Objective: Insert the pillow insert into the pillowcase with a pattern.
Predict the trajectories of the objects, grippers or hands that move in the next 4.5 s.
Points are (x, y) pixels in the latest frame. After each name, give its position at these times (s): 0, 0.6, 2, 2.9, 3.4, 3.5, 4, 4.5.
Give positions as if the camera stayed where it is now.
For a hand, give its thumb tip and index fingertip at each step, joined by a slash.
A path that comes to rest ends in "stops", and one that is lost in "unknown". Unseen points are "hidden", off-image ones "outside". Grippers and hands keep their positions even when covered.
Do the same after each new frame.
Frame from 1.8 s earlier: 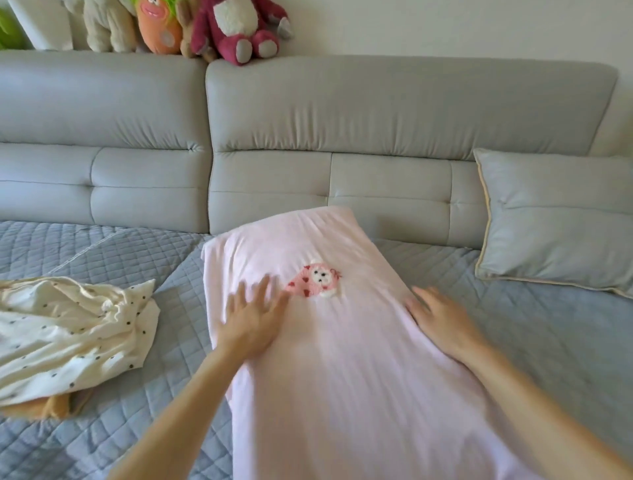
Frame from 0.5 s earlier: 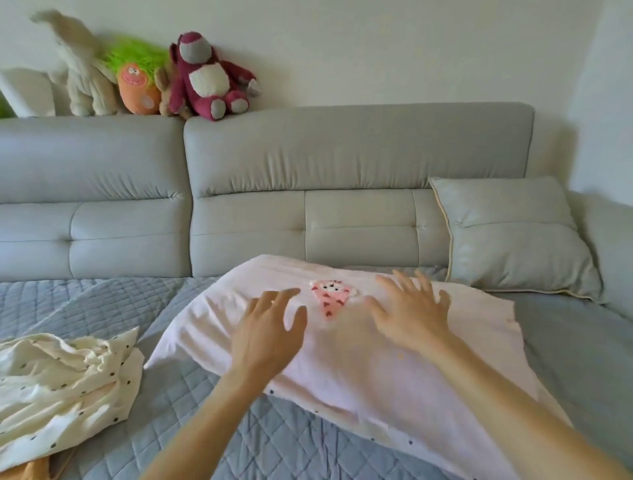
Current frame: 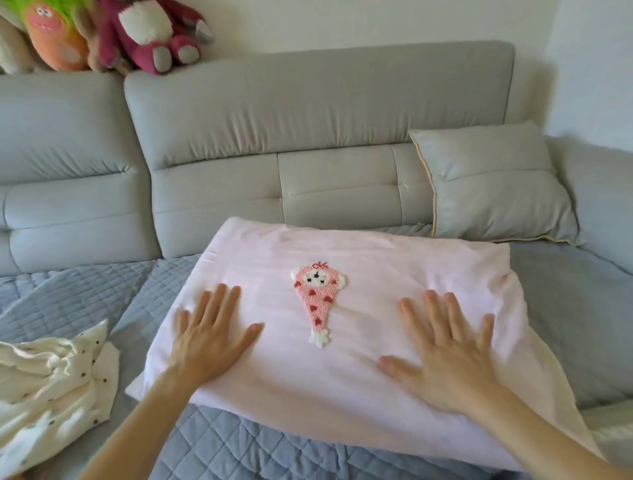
pillow in pink and polka-dot case: (351, 336) (342, 295) (343, 283) (332, 293) (314, 285) (314, 285) (322, 297) (307, 282)
left hand: (257, 324)/(234, 284) (188, 366)/(230, 302) (255, 255)/(221, 253) (216, 242)/(204, 245) (262, 226)/(254, 215) (285, 247)/(278, 235) (242, 271)/(190, 270) (189, 288)/(151, 303)
right hand: (381, 354)/(406, 295) (459, 342)/(422, 287) (429, 253)/(464, 242) (296, 245)/(302, 229) (301, 234)/(313, 225) (331, 232)/(345, 224) (418, 249)/(450, 240) (405, 270)/(429, 248)

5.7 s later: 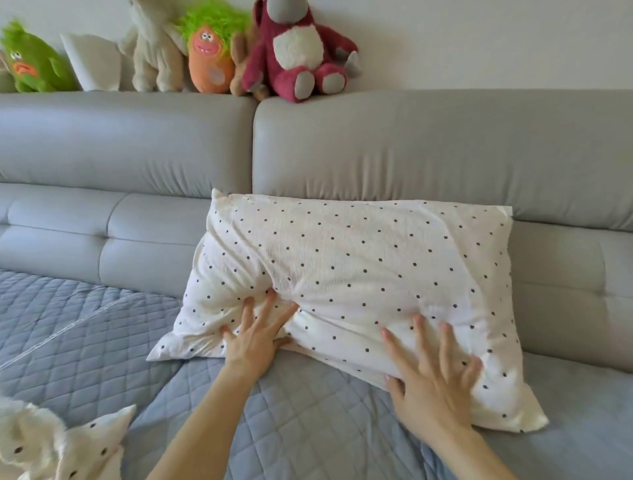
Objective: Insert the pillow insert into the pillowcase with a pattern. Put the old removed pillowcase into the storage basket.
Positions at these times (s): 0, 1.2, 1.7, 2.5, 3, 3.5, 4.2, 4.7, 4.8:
pillow in pink and polka-dot case: (356, 297) (295, 314) (295, 314) (295, 314) (295, 314) hidden hidden hidden hidden
crumpled cream polka-dot and orange pillowcase: (57, 443) (57, 443) (57, 443) hidden hidden hidden outside outside outside
left hand: (289, 333)/(295, 300) outside outside unknown

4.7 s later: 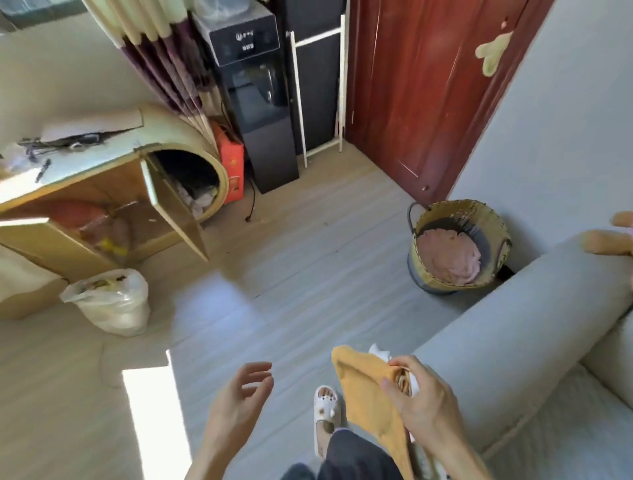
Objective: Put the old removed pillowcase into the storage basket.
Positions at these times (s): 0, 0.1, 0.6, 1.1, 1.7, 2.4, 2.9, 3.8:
crumpled cream polka-dot and orange pillowcase: (376, 401) (365, 343) (350, 197) (421, 164) (501, 179) (453, 245) (445, 259) (441, 260)
left hand: (271, 379)/(273, 370) (270, 334)/(271, 327) (302, 182)/(305, 177) (405, 128)/(410, 126) (460, 181)/(462, 183) (444, 214)/(460, 208) (445, 214)/(462, 210) (448, 215)/(463, 205)
right hand: (381, 384)/(388, 372) (368, 328)/(373, 315) (359, 202)/(365, 194) (426, 167)/(436, 164) (488, 175)/(492, 181) (433, 243)/(436, 245) (421, 248)/(442, 236) (420, 262)/(436, 266)

